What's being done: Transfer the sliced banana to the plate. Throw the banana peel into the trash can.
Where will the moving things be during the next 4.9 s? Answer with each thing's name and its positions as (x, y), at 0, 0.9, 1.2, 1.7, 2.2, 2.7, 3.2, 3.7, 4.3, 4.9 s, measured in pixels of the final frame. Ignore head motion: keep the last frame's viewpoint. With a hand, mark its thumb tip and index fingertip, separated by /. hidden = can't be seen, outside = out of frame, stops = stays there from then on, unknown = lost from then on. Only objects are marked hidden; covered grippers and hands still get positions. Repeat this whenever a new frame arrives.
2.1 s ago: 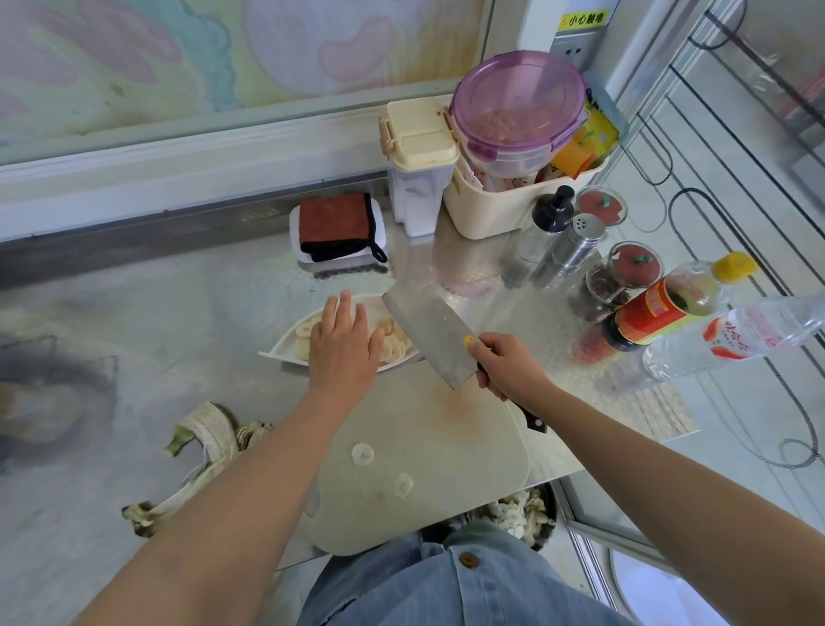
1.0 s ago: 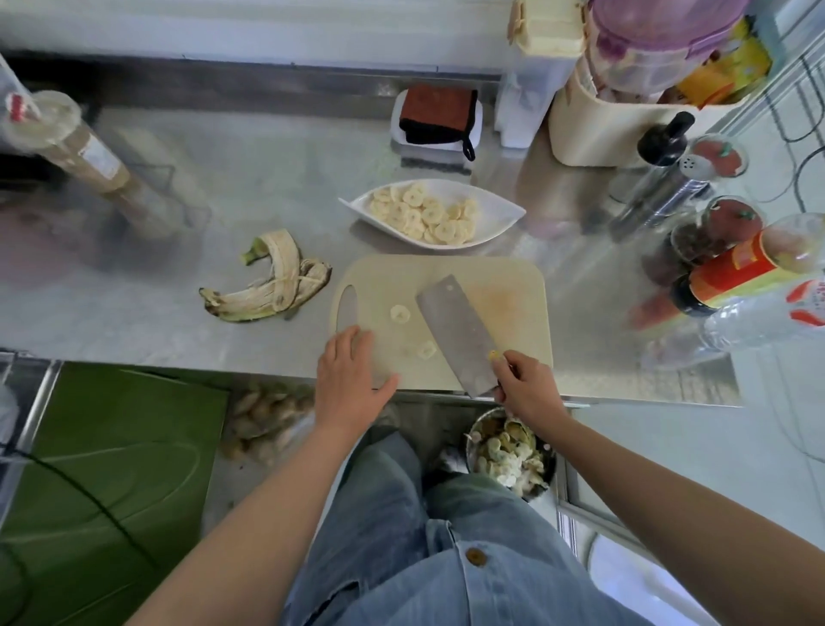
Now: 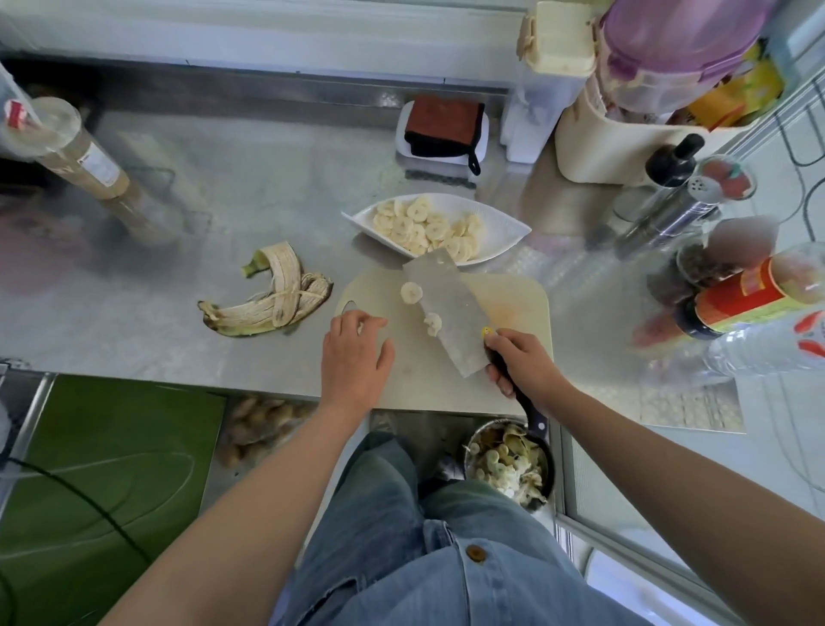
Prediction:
cleaver with black handle: (462, 329) (504, 242) (512, 241) (509, 247) (512, 241) (544, 240) (590, 302) (586, 309) stops
banana slice: (411, 293) (460, 206) (468, 205) hidden hidden hidden hidden hidden hidden hidden
left hand: (385, 341)/(380, 322) (453, 236)/(452, 227) (460, 234)/(456, 225) (467, 220)/(467, 207) (460, 229)/(458, 216) (461, 254)/(462, 238) (463, 283)/(472, 258) (435, 318)/(444, 303) (372, 346)/(372, 324) (293, 300)/(266, 290)
right hand: (485, 333)/(492, 357) (523, 243)/(526, 266) (530, 242)/(536, 267) (528, 247)/(536, 270) (531, 245)/(537, 267) (561, 243)/(561, 265) (580, 344)/(592, 329) (587, 353)/(605, 324) (456, 362)/(449, 326) (445, 315)/(450, 306)

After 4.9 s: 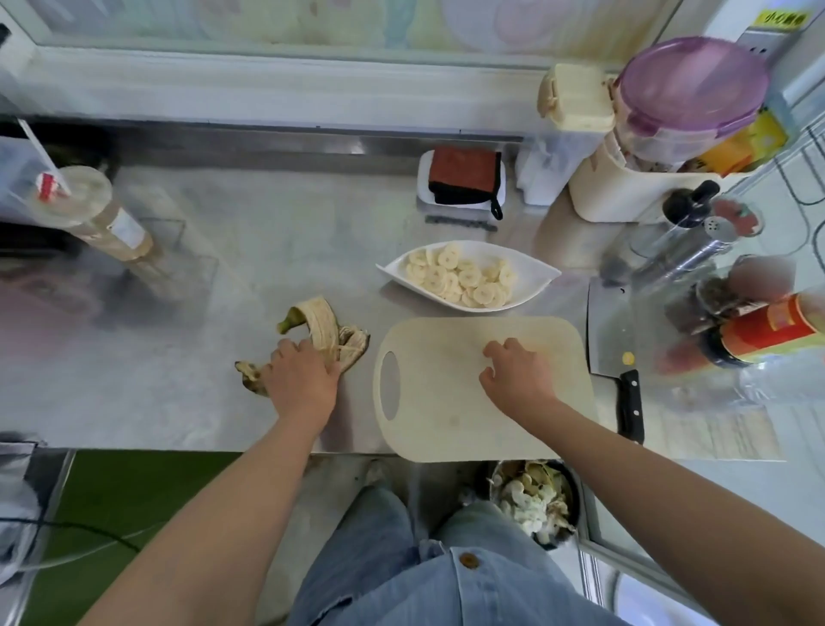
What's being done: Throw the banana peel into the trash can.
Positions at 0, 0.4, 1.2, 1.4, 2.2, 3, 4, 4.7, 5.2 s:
banana peel: (313, 343) (318, 340) (373, 332) (386, 326) (419, 320) (312, 352) (356, 360) (430, 348) (568, 433)
left hand: (333, 355)/(303, 346) (329, 352)/(315, 342) (350, 316)/(360, 299) (360, 312)/(367, 293) (398, 304)/(403, 321) (277, 332)/(280, 339) (320, 345)/(326, 344) (424, 337)/(429, 336) (633, 438)/(616, 444)
right hand: (488, 362)/(489, 351) (481, 353)/(485, 340) (383, 343)/(387, 311) (390, 346)/(402, 312) (419, 339)/(426, 310) (357, 371)/(354, 333) (330, 341)/(331, 340) (433, 344)/(444, 320) (623, 455)/(615, 439)

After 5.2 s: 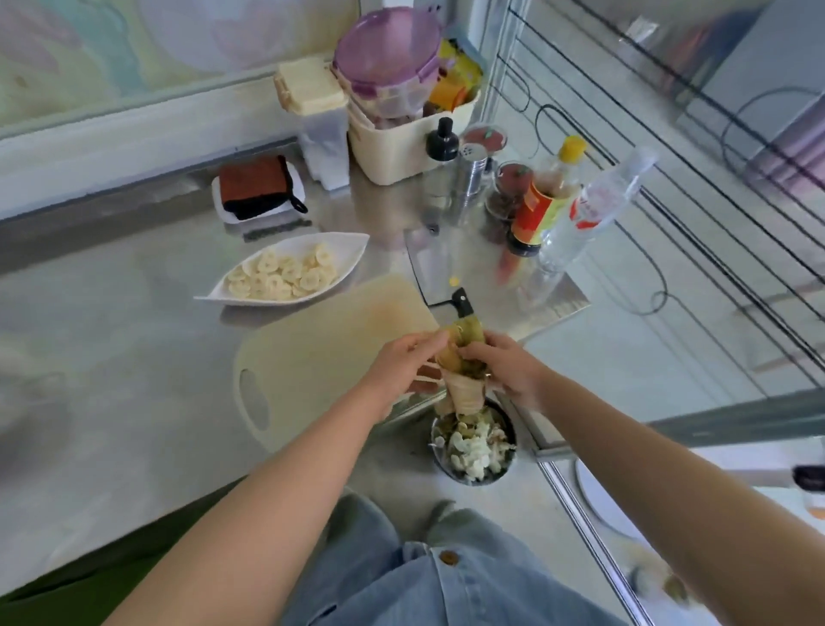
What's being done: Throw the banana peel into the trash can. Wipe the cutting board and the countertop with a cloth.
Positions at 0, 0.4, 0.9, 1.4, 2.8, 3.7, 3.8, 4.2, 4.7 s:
banana peel: (464, 368) (521, 411) (493, 421) stops
left hand: (447, 335)/(448, 349) (481, 388)/(491, 393) (502, 396)/(502, 392) (523, 415)/(508, 399) (474, 403)/(464, 404) (275, 355)/(275, 358) (257, 340)/(252, 353) (220, 263)/(220, 272) (215, 226)/(220, 236)
right hand: (457, 355)/(450, 345) (545, 404)/(543, 402) (536, 412)/(551, 396) (518, 414)/(505, 402) (527, 395)/(517, 393) (348, 327)/(361, 333) (339, 317)/(358, 325) (275, 223)/(276, 215) (262, 193)/(256, 181)

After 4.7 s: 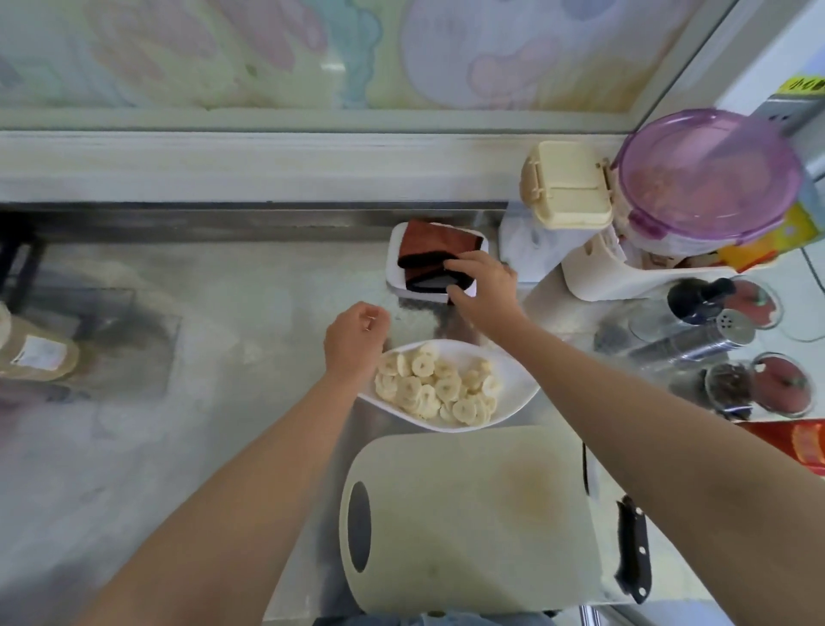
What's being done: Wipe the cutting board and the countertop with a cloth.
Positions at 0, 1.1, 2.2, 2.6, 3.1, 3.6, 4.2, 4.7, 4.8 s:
reddish-brown cloth with black trim: (438, 253) (441, 507) (520, 557) (487, 532) (227, 483) (284, 453) (328, 580) (442, 556) (494, 516)
left hand: (387, 311)/(386, 318) (416, 548)/(422, 529) (425, 608)/(418, 570) (430, 576)/(438, 556) (236, 507)/(204, 496) (265, 485)/(274, 438) (313, 582)/(328, 587) (402, 562)/(424, 537) (400, 574)/(395, 522)
right hand: (449, 284)/(446, 263) (467, 460)/(460, 459) (531, 578)/(539, 544) (493, 559)/(498, 511) (412, 524)/(420, 465) (413, 526)/(418, 468) (397, 548)/(389, 524) (432, 566)/(430, 536) (486, 527)/(497, 493)

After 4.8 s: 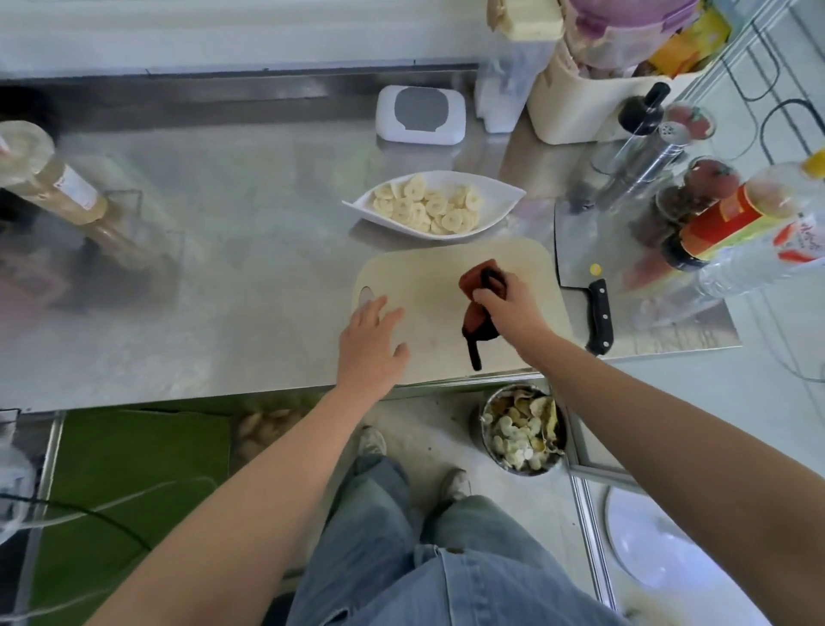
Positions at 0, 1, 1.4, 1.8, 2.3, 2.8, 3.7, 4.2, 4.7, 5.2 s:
reddish-brown cloth with black trim: (482, 298) (461, 335) (478, 352) (463, 306) (546, 321) (504, 268) (543, 308) (538, 318) (553, 314) (548, 329)
left hand: (407, 337)/(400, 305) (404, 380)/(389, 309) (404, 378)/(391, 308) (423, 381)/(411, 319) (422, 379)/(410, 323) (444, 366)/(414, 303) (455, 381)/(434, 304) (456, 383)/(442, 308) (406, 336)/(388, 322) (375, 328)/(361, 344)
right hand: (476, 292)/(484, 276) (479, 326)/(443, 331) (500, 351)/(465, 357) (472, 326)/(453, 295) (558, 333)/(541, 310) (513, 291)/(498, 264) (568, 321)/(534, 309) (563, 332)/(529, 320) (561, 329)/(541, 305) (550, 346)/(538, 320)

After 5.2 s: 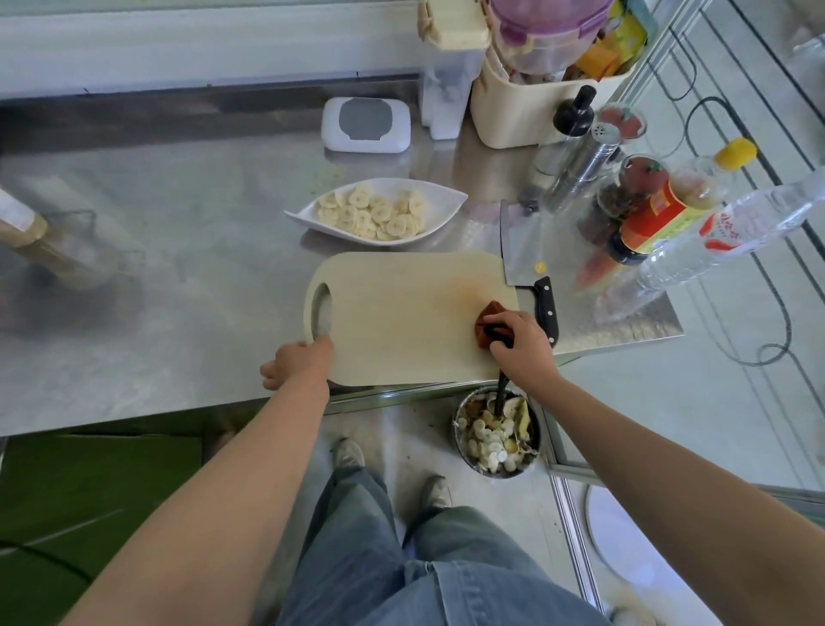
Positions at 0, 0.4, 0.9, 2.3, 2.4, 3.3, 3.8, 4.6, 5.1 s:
reddish-brown cloth with black trim: (494, 328) (485, 307) (493, 336) (528, 379) (537, 406) (573, 419) (580, 402) (555, 424) (542, 402)
beige plastic cutting board: (412, 318) (385, 327) (331, 321) (218, 302) stops
left hand: (322, 336)/(310, 353) (284, 343)/(284, 345) (211, 371)/(218, 366) (502, 372)/(492, 373) (510, 384)/(501, 388) (558, 404)/(558, 402) (550, 386)/(557, 385) (560, 403)/(576, 407) (530, 358)/(514, 375)
right hand: (496, 344)/(484, 320) (487, 320)/(479, 297) (501, 329)/(499, 308) (541, 365)/(518, 373) (567, 382)/(553, 389) (593, 405)/(588, 420) (630, 398)/(637, 390) (615, 409)/(612, 419) (568, 393)/(580, 392)

